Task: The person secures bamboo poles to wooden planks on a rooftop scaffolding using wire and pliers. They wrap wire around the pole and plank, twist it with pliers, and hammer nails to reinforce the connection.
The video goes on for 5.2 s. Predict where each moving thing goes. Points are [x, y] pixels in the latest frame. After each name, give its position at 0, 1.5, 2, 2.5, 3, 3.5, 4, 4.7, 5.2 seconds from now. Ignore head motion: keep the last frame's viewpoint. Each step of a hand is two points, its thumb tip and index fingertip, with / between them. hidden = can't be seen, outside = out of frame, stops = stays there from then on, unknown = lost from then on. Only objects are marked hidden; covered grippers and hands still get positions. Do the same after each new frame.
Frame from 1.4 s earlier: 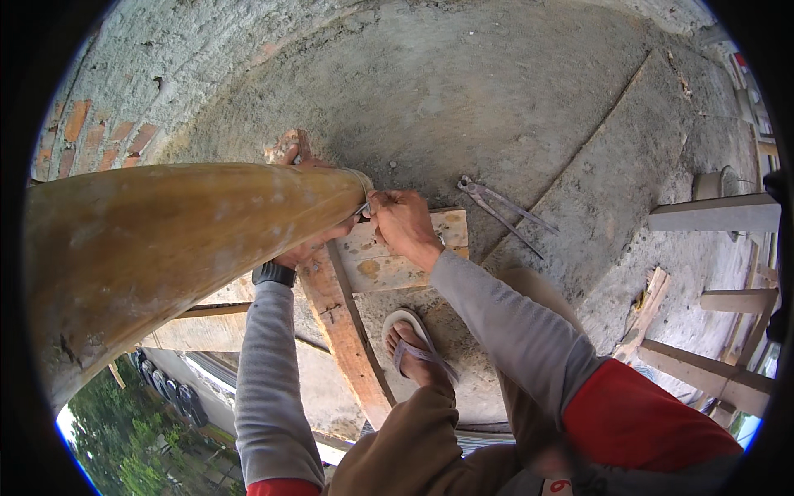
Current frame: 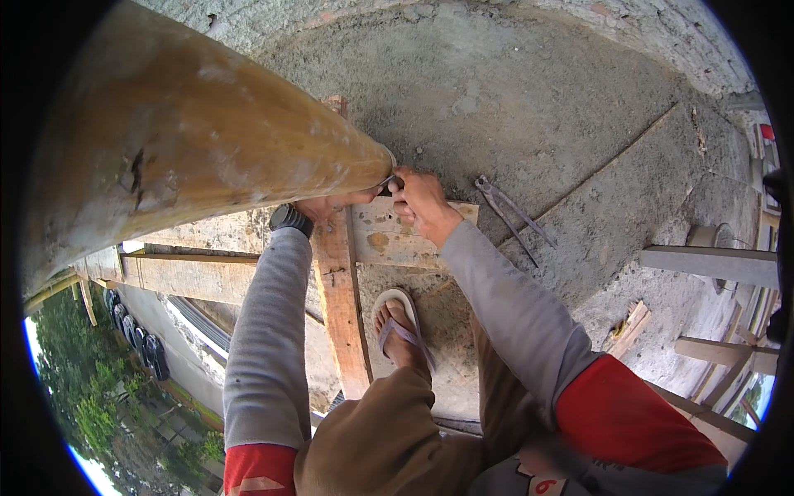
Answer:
metal pincer pliers: [509, 213] [441, 183] [431, 186] [428, 183] [435, 161] [447, 167] [447, 167] [447, 167] [437, 166]
steel tie wire: [390, 177] [394, 172] [388, 179] [392, 174] [385, 178] [388, 179] [390, 171] [380, 183] [366, 187]
left hand: [368, 200]/[358, 149] [378, 190]/[371, 142] [383, 195]/[367, 126] [385, 196]/[370, 129] [388, 193]/[340, 140] [378, 191]/[314, 166] [389, 189]/[355, 159] [388, 197]/[388, 195] [389, 176]/[402, 177]
right hand: [396, 172]/[394, 189] [466, 196]/[472, 191] [470, 188]/[475, 187] [479, 180]/[468, 183] [461, 175]/[468, 167] [400, 162]/[397, 167] [399, 172]/[391, 174] [402, 164]/[401, 176] [403, 161]/[401, 168]

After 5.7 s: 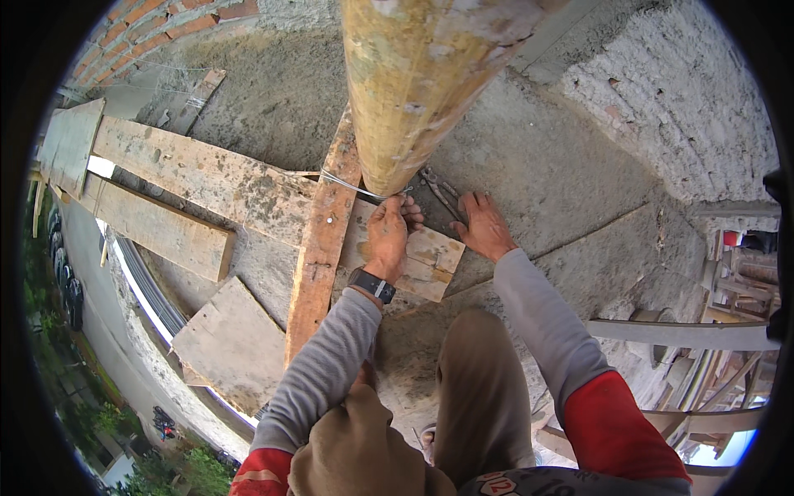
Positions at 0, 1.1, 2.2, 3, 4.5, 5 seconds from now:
metal pincer pliers: [442, 195] [445, 227] [440, 228] [444, 205] [430, 233] [431, 230]
left hand: [397, 194]/[411, 202] [397, 193]/[414, 204] [411, 215]/[428, 227] [457, 191]/[464, 197] [410, 205]/[429, 207] [416, 202]/[432, 205]
right hand: [454, 214]/[463, 200] [469, 245]/[461, 219] [452, 267]/[457, 259] [495, 227]/[489, 198] [462, 251]/[449, 238] [463, 249]/[455, 263]

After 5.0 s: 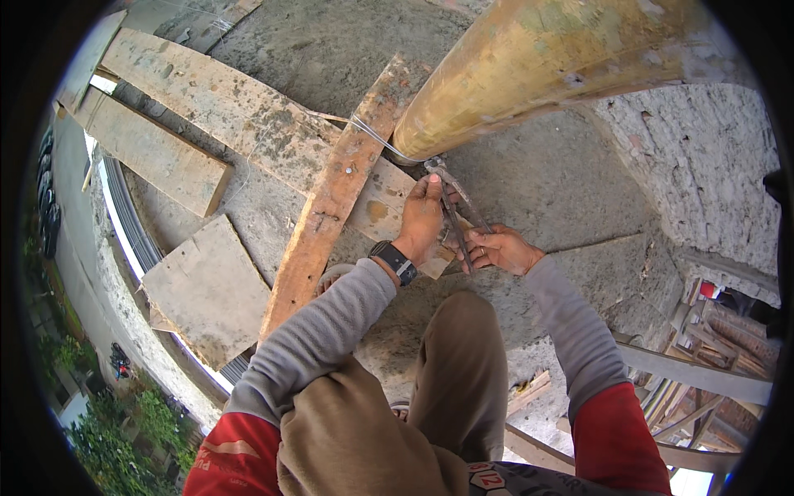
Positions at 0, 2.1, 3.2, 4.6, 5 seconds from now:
metal pincer pliers: [454, 205] [472, 212] [465, 236] hidden hidden
left hand: [437, 174]/[449, 180] [476, 183]/[485, 192] [267, 371]/[258, 364] unknown
right hand: [472, 231]/[458, 244] [476, 269]/[496, 248] [483, 276]/[472, 259] [389, 312]/[387, 298] [322, 408]/[311, 406]

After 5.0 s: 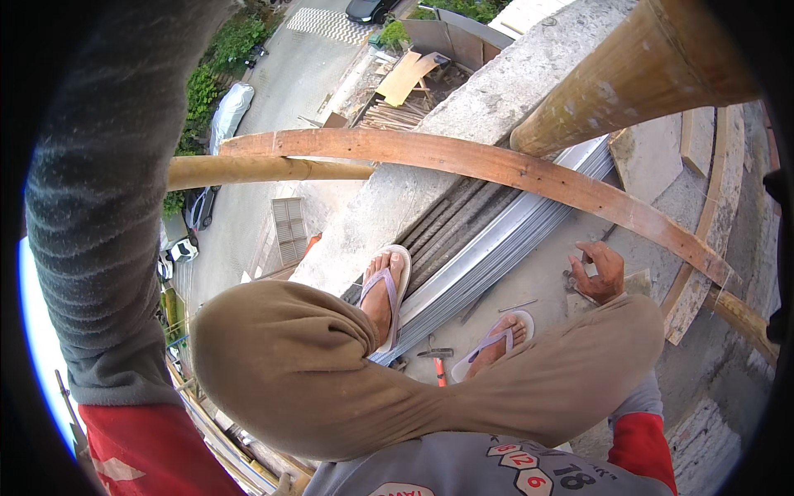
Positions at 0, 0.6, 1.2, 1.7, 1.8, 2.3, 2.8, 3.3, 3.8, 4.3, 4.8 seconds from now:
long steel tie wire: hidden hidden [286, 230] outside outside [335, 260] [293, 227] [258, 217] [296, 220] [302, 213] [307, 205]
right hand: [574, 258]/[582, 247] [364, 287]/[365, 272] [315, 243]/[319, 242] outside outside [415, 132]/[406, 129] [365, 264]/[359, 251] [251, 224]/[244, 212] [268, 183]/[273, 173] [279, 175]/[286, 173] [280, 173]/[291, 174]

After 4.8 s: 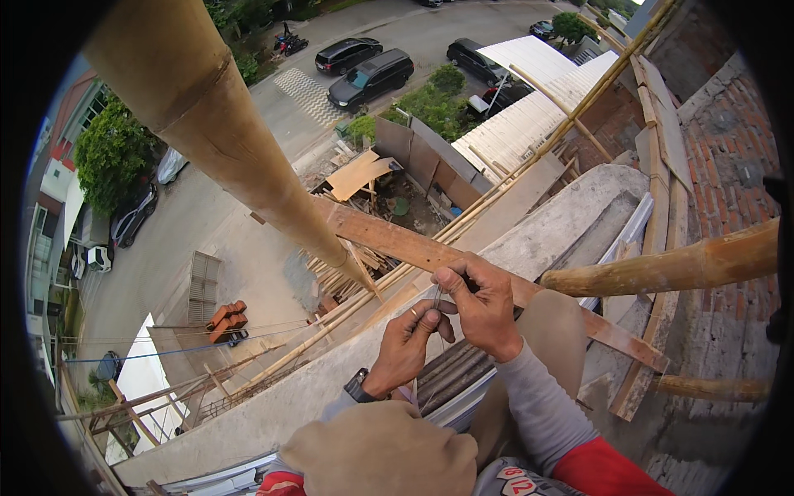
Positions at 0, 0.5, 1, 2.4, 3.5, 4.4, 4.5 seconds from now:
metal pincer pliers: hidden hidden hidden hidden hidden [560, 261] [476, 266]
long steel tie wire: [439, 312] [389, 343] [339, 335] [331, 350] [428, 298] [416, 264] [417, 262]
left hand: [435, 312]/[449, 309] [309, 294]/[326, 300] [252, 287]/[255, 289] [214, 295]/[221, 296] [427, 310]/[425, 300] [404, 279]/[400, 278] [406, 280]/[402, 280]
right hand: [437, 273]/[434, 275] [398, 384]/[387, 390] [370, 350]/[387, 360] [393, 364]/[414, 372] [563, 404]/[569, 391] [532, 294]/[540, 289] [471, 287]/[479, 287]

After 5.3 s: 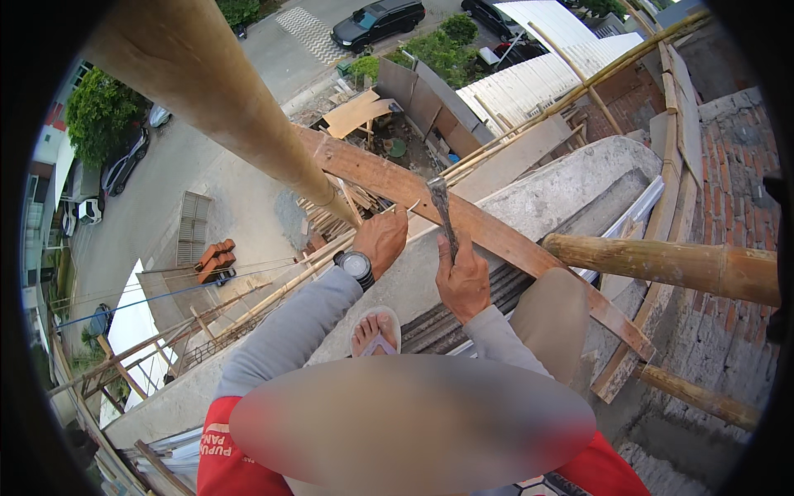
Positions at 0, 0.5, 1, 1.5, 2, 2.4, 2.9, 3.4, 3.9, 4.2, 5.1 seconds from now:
metal pincer pliers: [444, 218] [446, 242] [429, 269] [410, 300] [410, 300] [410, 300] [410, 300] [410, 300] [410, 300] hidden hidden
long steel tie wire: [413, 207] [409, 209] [430, 238] [464, 224] [347, 200] [295, 191] [301, 223] [352, 156] [346, 171] [341, 167] [334, 176]
left hand: [398, 222]/[394, 219] [398, 220]/[386, 225] [414, 250]/[422, 254] [259, 213]/[267, 202] [297, 172]/[296, 168] [290, 188]/[294, 196] [299, 204]/[312, 205] [296, 191]/[304, 195] [295, 194]/[303, 199] [295, 207]/[303, 204] [317, 211]/[316, 213]
right hand: [437, 241]/[448, 241] [449, 268]/[462, 265] [389, 317]/[400, 294] [477, 151]/[470, 139] [375, 136]/[367, 127] [368, 125]/[363, 116] [341, 177]/[335, 181] [341, 169]/[338, 175] [342, 206]/[342, 207] [321, 214]/[324, 213] [324, 207]/[327, 208]

